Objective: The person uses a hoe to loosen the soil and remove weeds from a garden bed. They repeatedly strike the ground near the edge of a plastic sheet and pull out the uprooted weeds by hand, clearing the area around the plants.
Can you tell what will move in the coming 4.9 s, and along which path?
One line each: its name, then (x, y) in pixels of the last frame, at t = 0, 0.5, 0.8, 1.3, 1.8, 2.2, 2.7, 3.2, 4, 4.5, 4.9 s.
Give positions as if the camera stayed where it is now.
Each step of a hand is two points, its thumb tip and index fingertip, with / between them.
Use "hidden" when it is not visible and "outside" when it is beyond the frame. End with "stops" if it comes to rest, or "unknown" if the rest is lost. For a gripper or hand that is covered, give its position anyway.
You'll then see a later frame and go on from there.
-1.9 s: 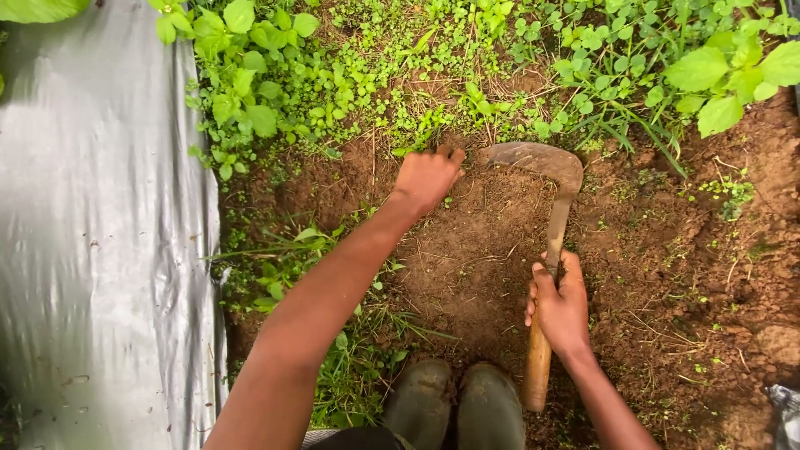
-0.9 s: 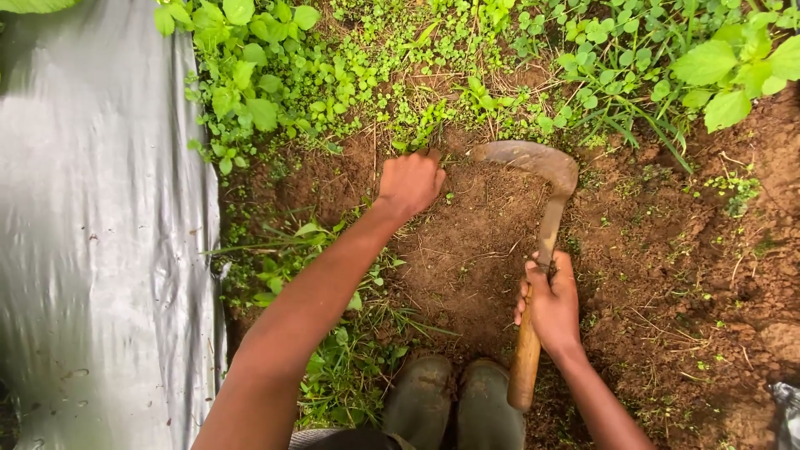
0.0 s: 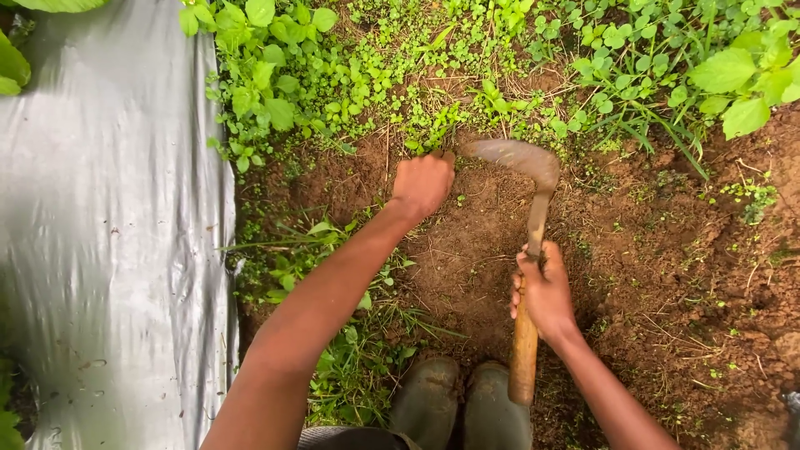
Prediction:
sickle-shaped hoe with wooden handle: (536, 230) (547, 220) (547, 219) (537, 233) (539, 236) (555, 232) (516, 250) (497, 243) (443, 285) (510, 218) (580, 160)
left hand: (445, 175)/(444, 170) (441, 176)/(441, 175) (436, 180)/(437, 177) (436, 189)/(436, 185) (428, 212)/(416, 212) (444, 203)/(431, 180) (433, 220)/(430, 211) (434, 236)/(428, 219) (417, 257)/(411, 244) (393, 263)/(365, 262) (422, 154)/(437, 119)
right hand: (525, 258)/(522, 251) (531, 247)/(528, 237) (531, 246)/(528, 238) (524, 265)/(522, 255) (527, 267)/(523, 259) (538, 263)/(538, 255) (508, 280)/(502, 275) (491, 270)/(485, 266) (441, 315)/(439, 303) (500, 257)/(500, 237) (564, 191)/(564, 175)

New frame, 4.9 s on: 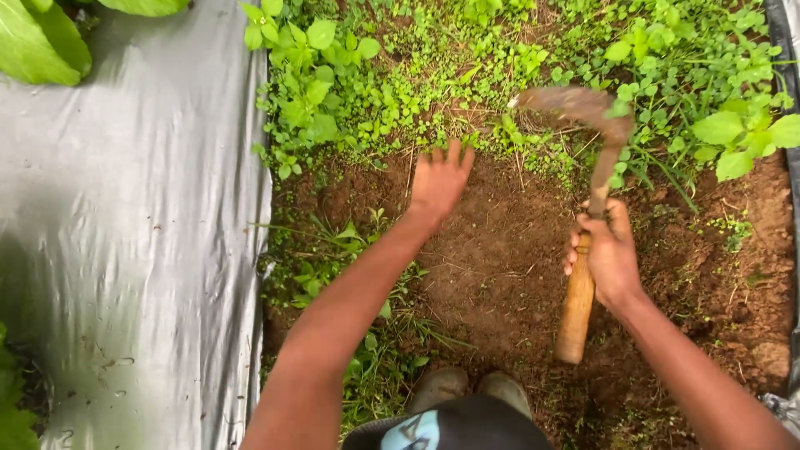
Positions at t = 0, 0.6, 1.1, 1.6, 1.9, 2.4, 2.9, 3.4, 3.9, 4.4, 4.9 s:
sickle-shaped hoe with wooden handle: (599, 194) (575, 201) (540, 223) (533, 232) (550, 211) (531, 213) (541, 208) (522, 211) (531, 202) (527, 202) (526, 207)
left hand: (448, 179)/(464, 148) (434, 171)/(441, 167) (432, 168)/(435, 168) (430, 164)/(438, 160) (427, 170)/(426, 171) (436, 173)/(434, 175) (436, 169)/(437, 170) (436, 169)/(436, 170) (435, 172)/(434, 169) stops
right hand: (584, 219)/(583, 205) (558, 234)/(559, 221) (521, 254)/(523, 245) (517, 266)/(518, 256) (530, 242)/(532, 236) (519, 243)/(516, 236) (525, 236)/(523, 229) (516, 239)/(513, 234) (520, 231)/(518, 226) (518, 232)/(514, 227) (511, 239)/(508, 234)

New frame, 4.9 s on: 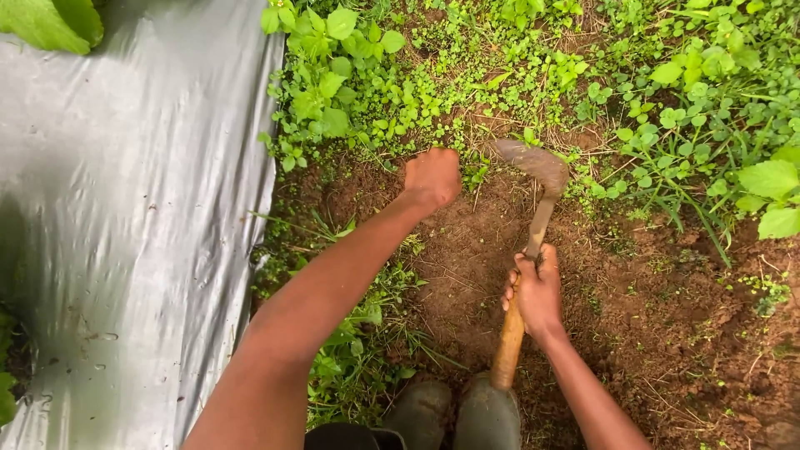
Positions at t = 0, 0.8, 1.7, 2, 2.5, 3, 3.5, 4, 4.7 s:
sickle-shaped hoe with wooden handle: (539, 229) (513, 245) (517, 277) (545, 255) (537, 251) (537, 251) (528, 261) (476, 287) (546, 269)
left hand: (445, 180)/(447, 180) (449, 190)/(444, 189) (412, 232)/(424, 232) (430, 231)/(432, 221) (438, 231)/(446, 200) (443, 237)/(448, 205) (450, 251)/(455, 222) (440, 264)/(439, 238) (425, 252)/(395, 250)
right hand: (517, 261)/(515, 255) (503, 279)/(501, 269) (507, 312)/(506, 299) (534, 285)/(534, 279) (528, 279)/(526, 268) (527, 281)/(524, 269) (514, 292)/(513, 282) (469, 317)/(469, 308) (531, 299)/(528, 290)

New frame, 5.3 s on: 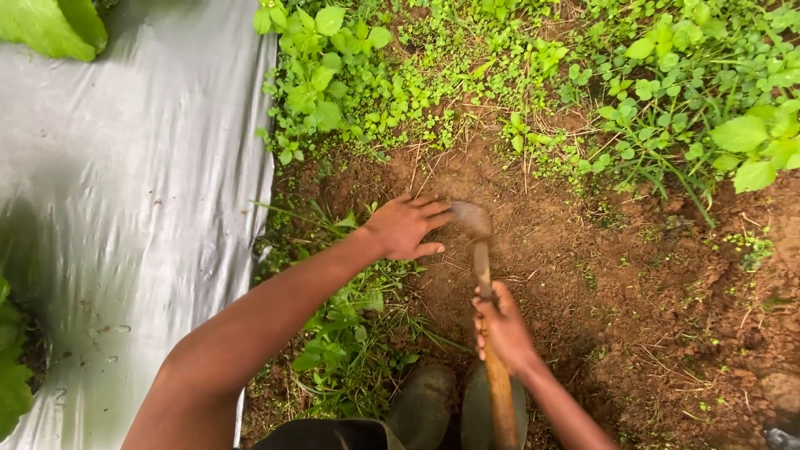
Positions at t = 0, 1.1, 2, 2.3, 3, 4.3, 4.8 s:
sickle-shaped hoe with wooden handle: (482, 271) (525, 211) (513, 218) (522, 186) (527, 183) (506, 199) (510, 202)
left hand: (446, 251)/(458, 215) (409, 208)/(407, 178) (414, 248)/(383, 249) (419, 238)/(395, 243) (416, 231)/(403, 225) (415, 236)/(405, 227) (415, 245)/(406, 229)
right hand: (481, 300)/(474, 294) (513, 241)/(512, 228) (502, 245)/(498, 236) (502, 220)/(502, 210) (514, 214)/(513, 205) (501, 227)/(498, 223) (502, 229)/(498, 225)

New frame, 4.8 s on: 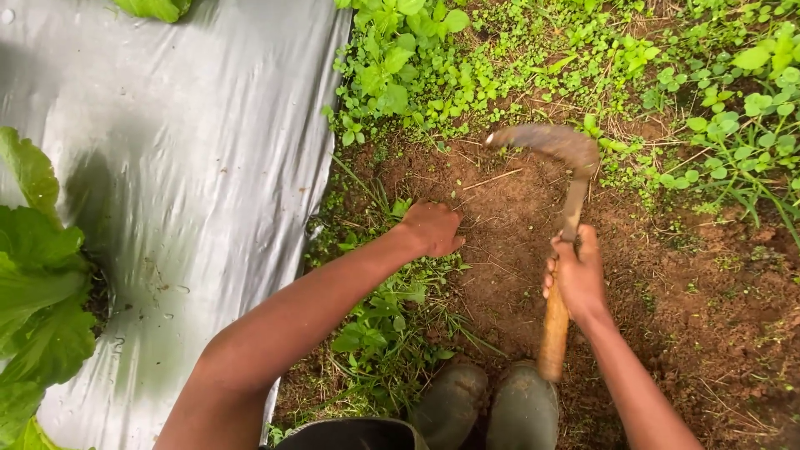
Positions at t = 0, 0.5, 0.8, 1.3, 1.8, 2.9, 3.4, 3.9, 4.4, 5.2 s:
sickle-shaped hoe with wooden handle: (572, 212) (584, 211) (543, 243) (520, 261) (560, 234) (573, 219) (519, 280) (521, 274) (588, 259) (598, 232)
left hand: (460, 244)/(450, 226) (460, 247)/(446, 237) (455, 249)/(447, 233) (460, 235)/(453, 219) (465, 224)/(465, 203) (463, 241)/(466, 212) (482, 257)/(484, 227) (474, 256)/(428, 256) (467, 229)/(425, 245) (371, 133)/(383, 75)
right hand: (559, 240)/(554, 235) (567, 242)/(565, 237) (535, 269)/(530, 264) (517, 291)/(512, 283) (547, 265)/(544, 258) (561, 247)/(559, 241) (516, 309)/(513, 290) (520, 308)/(521, 279) (581, 287)/(586, 268) (590, 274)/(590, 261)

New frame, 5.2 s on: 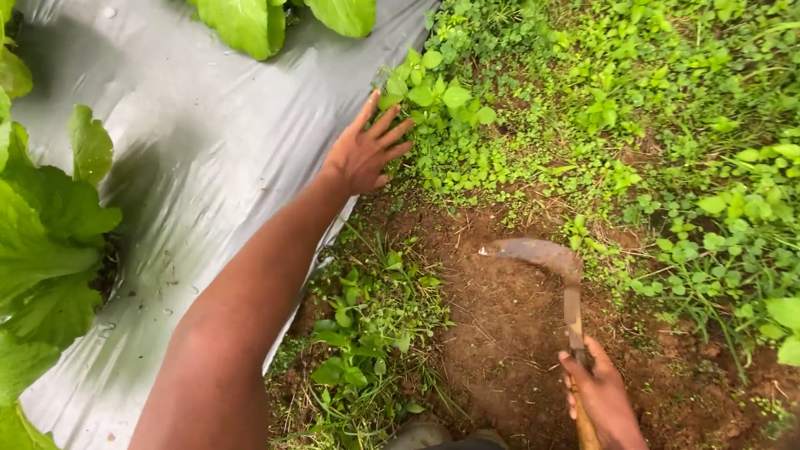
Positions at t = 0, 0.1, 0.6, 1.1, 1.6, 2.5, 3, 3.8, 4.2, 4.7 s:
sickle-shaped hoe with wooden handle: (574, 318) (569, 301) (514, 257) (503, 252) (554, 242) (519, 249) (508, 248) (506, 260) (497, 256) (509, 262)
left hand: (395, 187)/(417, 143) (394, 185)/(411, 139) (397, 177)/(401, 133) (396, 177)/(400, 136) (396, 174)/(399, 132) stops
right hand: (563, 354)/(563, 342) (559, 337)/(562, 312) (504, 289)/(506, 274) (497, 285)/(495, 269) (528, 270)/(535, 256) (497, 278)/(499, 268) (492, 282)/(499, 261) (491, 295)/(495, 278) (487, 288)/(487, 275) (498, 291)/(497, 286)

